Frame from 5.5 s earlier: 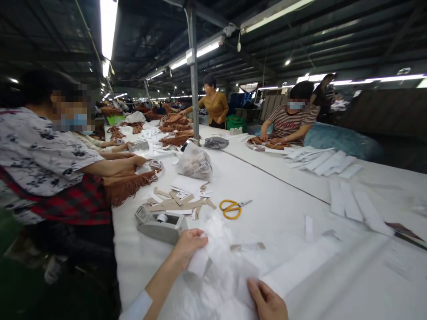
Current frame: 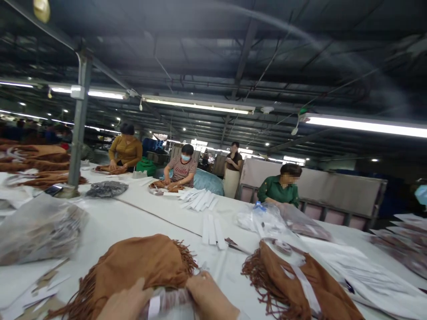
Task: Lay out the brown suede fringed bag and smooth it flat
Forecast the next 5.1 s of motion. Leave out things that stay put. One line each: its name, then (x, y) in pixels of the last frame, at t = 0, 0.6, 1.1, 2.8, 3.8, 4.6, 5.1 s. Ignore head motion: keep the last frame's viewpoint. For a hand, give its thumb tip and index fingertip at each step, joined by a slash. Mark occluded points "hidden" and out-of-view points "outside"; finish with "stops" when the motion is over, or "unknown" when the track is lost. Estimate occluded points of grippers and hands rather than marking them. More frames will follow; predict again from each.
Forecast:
brown suede fringed bag: (139, 265) hidden hidden hidden hidden outside hidden
left hand: (150, 300)/(157, 285) (261, 207)/(214, 184) unknown
right hand: (195, 297)/(189, 294) (335, 230)/(346, 237) unknown

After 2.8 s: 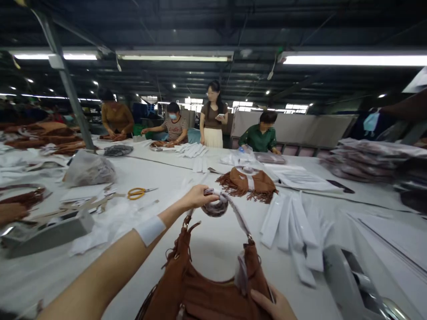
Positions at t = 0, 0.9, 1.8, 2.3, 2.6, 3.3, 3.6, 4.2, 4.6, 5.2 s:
brown suede fringed bag: (204, 300) (206, 260) (207, 252) (205, 260) (206, 250) stops
left hand: (219, 197)/(210, 199) (211, 189)/(207, 193) (209, 190)/(206, 193) (185, 206)/(185, 203) (190, 270)/(196, 255) (196, 315)/(202, 298) (191, 317)/(202, 297) (170, 310)/(181, 303) (167, 301)/(176, 305) (160, 307)/outside
right hand: (253, 289)/(247, 277) (231, 224)/(233, 229) (248, 250)/(247, 253) (247, 249)/(248, 248) (252, 249)/(253, 246) (215, 313)/(203, 297) (209, 315)/(203, 303) (225, 319)/(221, 302) (200, 317)/(192, 307) (183, 307)/outside

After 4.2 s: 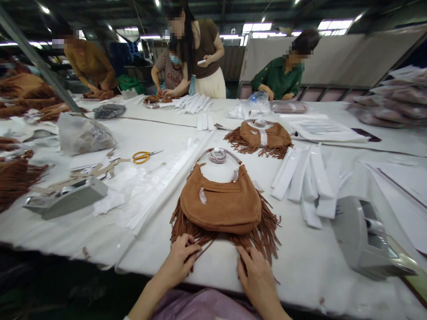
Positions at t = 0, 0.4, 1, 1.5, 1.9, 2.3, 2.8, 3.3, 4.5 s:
left hand: (195, 254)/(203, 249) (191, 249)/(199, 250) (185, 254)/(191, 267) (190, 268)/(192, 273) (199, 266)/(196, 276) (179, 257)/(179, 253) (197, 272)/(205, 267) (195, 252)/(196, 245) (263, 286)/(260, 297)
right hand: (242, 258)/(238, 246) (221, 259)/(213, 252) (206, 255)/(206, 265) (203, 263)/(202, 272) (197, 263)/(200, 274) (210, 266)/(203, 263) (212, 262)/(211, 270) (210, 275)/(210, 278) (282, 274)/(278, 276)

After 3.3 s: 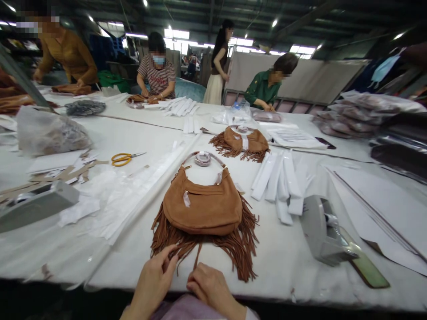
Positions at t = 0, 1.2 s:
left hand: (177, 255)/(178, 248) (241, 282)/(238, 292)
right hand: (192, 277)/(191, 281) (258, 267)/(255, 270)

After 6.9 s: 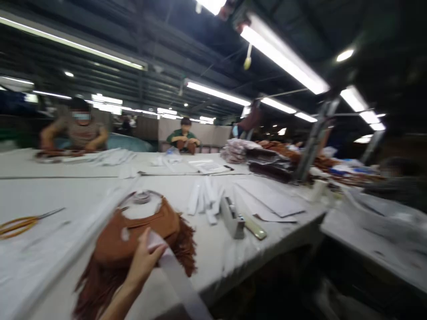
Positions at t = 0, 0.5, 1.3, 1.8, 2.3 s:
long translucent white paper strip: (179, 279) (163, 278) (144, 263) stops
left hand: (170, 236)/(163, 227) (143, 242)/(137, 234) (143, 261)/(140, 269) (106, 279)/(107, 249) (102, 271)/(104, 238)

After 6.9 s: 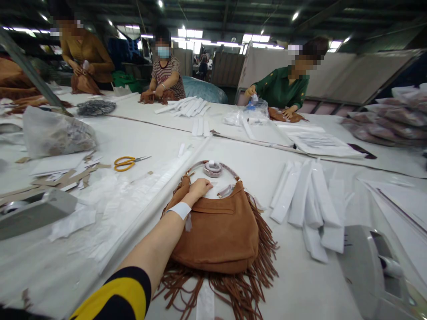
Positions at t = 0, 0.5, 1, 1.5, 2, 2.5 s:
left hand: (213, 185)/(208, 188) (213, 182)/(208, 184) (193, 248)/(191, 242) (177, 268)/(183, 266) (165, 265)/(166, 266) (158, 269)/(159, 264)

